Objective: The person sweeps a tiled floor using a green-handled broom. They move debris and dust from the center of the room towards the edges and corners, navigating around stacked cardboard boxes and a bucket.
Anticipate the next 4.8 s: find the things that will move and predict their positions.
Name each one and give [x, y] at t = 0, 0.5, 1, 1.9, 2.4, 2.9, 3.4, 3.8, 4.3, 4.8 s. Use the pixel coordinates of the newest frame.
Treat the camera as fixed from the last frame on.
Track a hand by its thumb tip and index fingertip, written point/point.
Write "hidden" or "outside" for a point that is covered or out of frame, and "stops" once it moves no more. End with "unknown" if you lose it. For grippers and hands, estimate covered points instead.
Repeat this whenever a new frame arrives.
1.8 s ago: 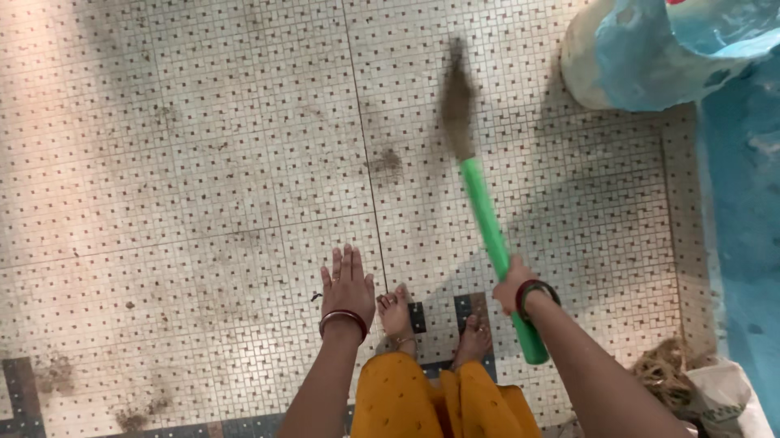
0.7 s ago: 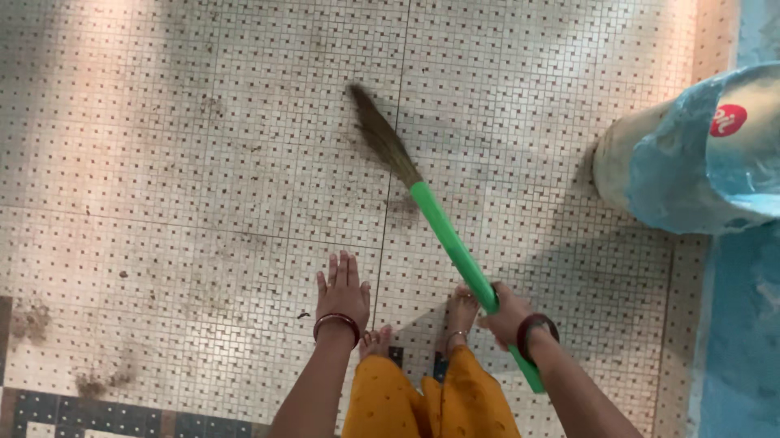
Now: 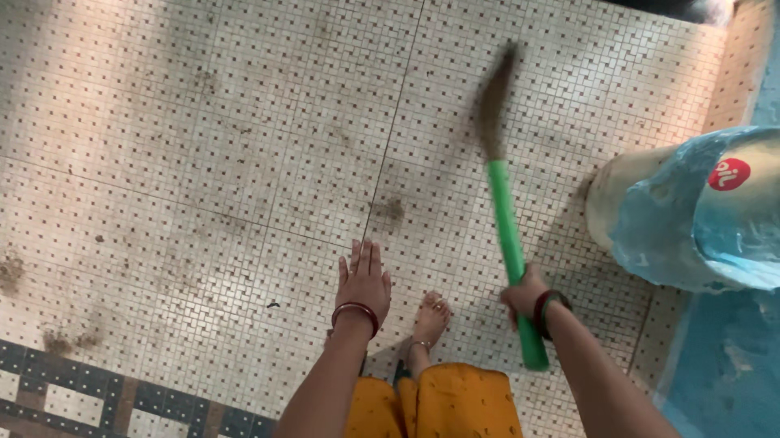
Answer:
green-handled grass broom: [503, 207] [563, 226] [508, 180] [551, 101] [650, 65] [627, 91] [653, 76] [724, 68] [597, 30] [705, 69]
left hand: [386, 274]/[373, 244] [390, 257]/[376, 229] [392, 234]/[382, 206] [379, 168]/[369, 142] [425, 155]/[408, 130] [448, 137]/[428, 117] [448, 145]/[427, 125] [446, 132]/[426, 108] [446, 104]/[423, 83] [414, 108]/[391, 87]
right hand: [503, 294]/[520, 271] [517, 286]/[524, 284] [498, 277]/[520, 254] [477, 133]/[483, 135] [635, 40]/[642, 37] [593, 161]/[601, 158] [640, 151]/[651, 145] [661, 144]/[669, 147] [610, 105]/[616, 94] [654, 132]/[652, 142]

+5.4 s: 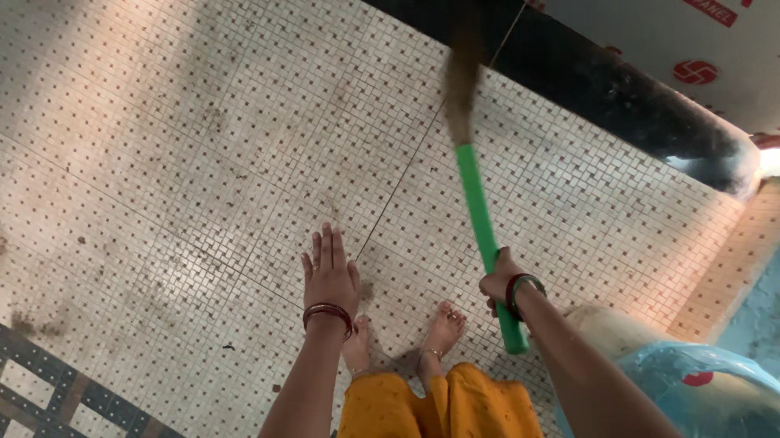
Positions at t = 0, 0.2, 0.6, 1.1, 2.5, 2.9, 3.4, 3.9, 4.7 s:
green-handled grass broom: [473, 186] [451, 205] [630, 289] [489, 238] [504, 150] [391, 163] [464, 208] [423, 247] [485, 306]
left hand: [351, 262]/[335, 230] [359, 267]/[343, 235] [358, 271]/[344, 237] [331, 282]/[316, 249] [305, 273]/[286, 244] [316, 282]/[296, 255] [309, 283]/[292, 255] [269, 296]/[253, 265] [249, 312]/[236, 281]
right hand: [485, 286]/[497, 256] [503, 304]/[505, 271] [577, 359]/[582, 363] [475, 323]/[497, 302] [468, 218]/[483, 213] [405, 255]/[422, 229] [467, 318]/[485, 319] [398, 332]/[415, 331] [436, 366]/[441, 379]

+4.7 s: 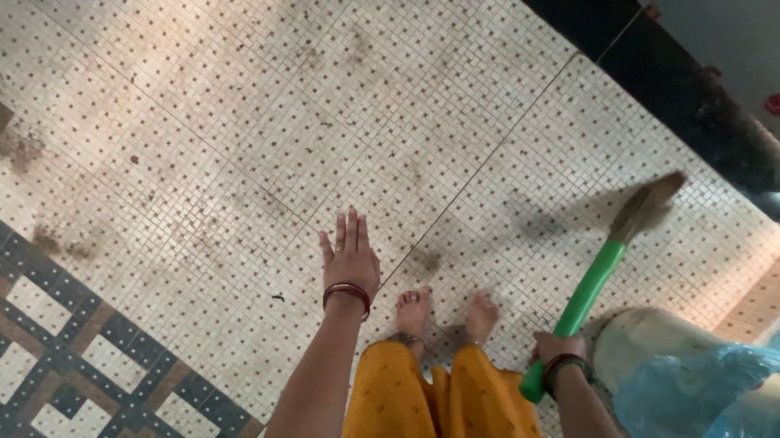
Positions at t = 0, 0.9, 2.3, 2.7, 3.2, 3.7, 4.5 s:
green-handled grass broom: [595, 280] [538, 260] [466, 386] [317, 290] [427, 394] [321, 320] [293, 361]
left hand: [371, 250]/[358, 217] [367, 292]/[352, 255] [293, 357]/[270, 323] [246, 373]/[223, 341] [248, 378]/[228, 346] [245, 384]/[225, 352] [231, 390]/[208, 358]
right hand: [532, 332]/[536, 345] [500, 364]/[526, 353] outside [326, 393]/[348, 375] outside [318, 429]/[338, 407] outside

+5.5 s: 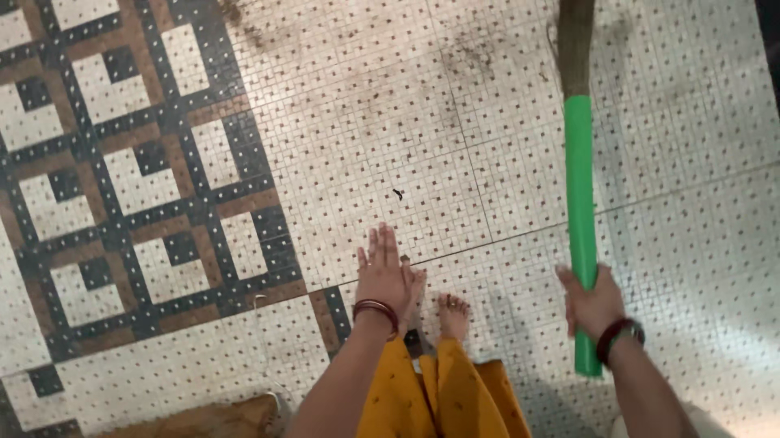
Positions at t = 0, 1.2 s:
green-handled grass broom: [580, 170] [434, 262]
left hand: [405, 264]/[385, 230] [347, 407]/[315, 389]
right hand: [557, 262]/[572, 281] [522, 289]/[487, 278]

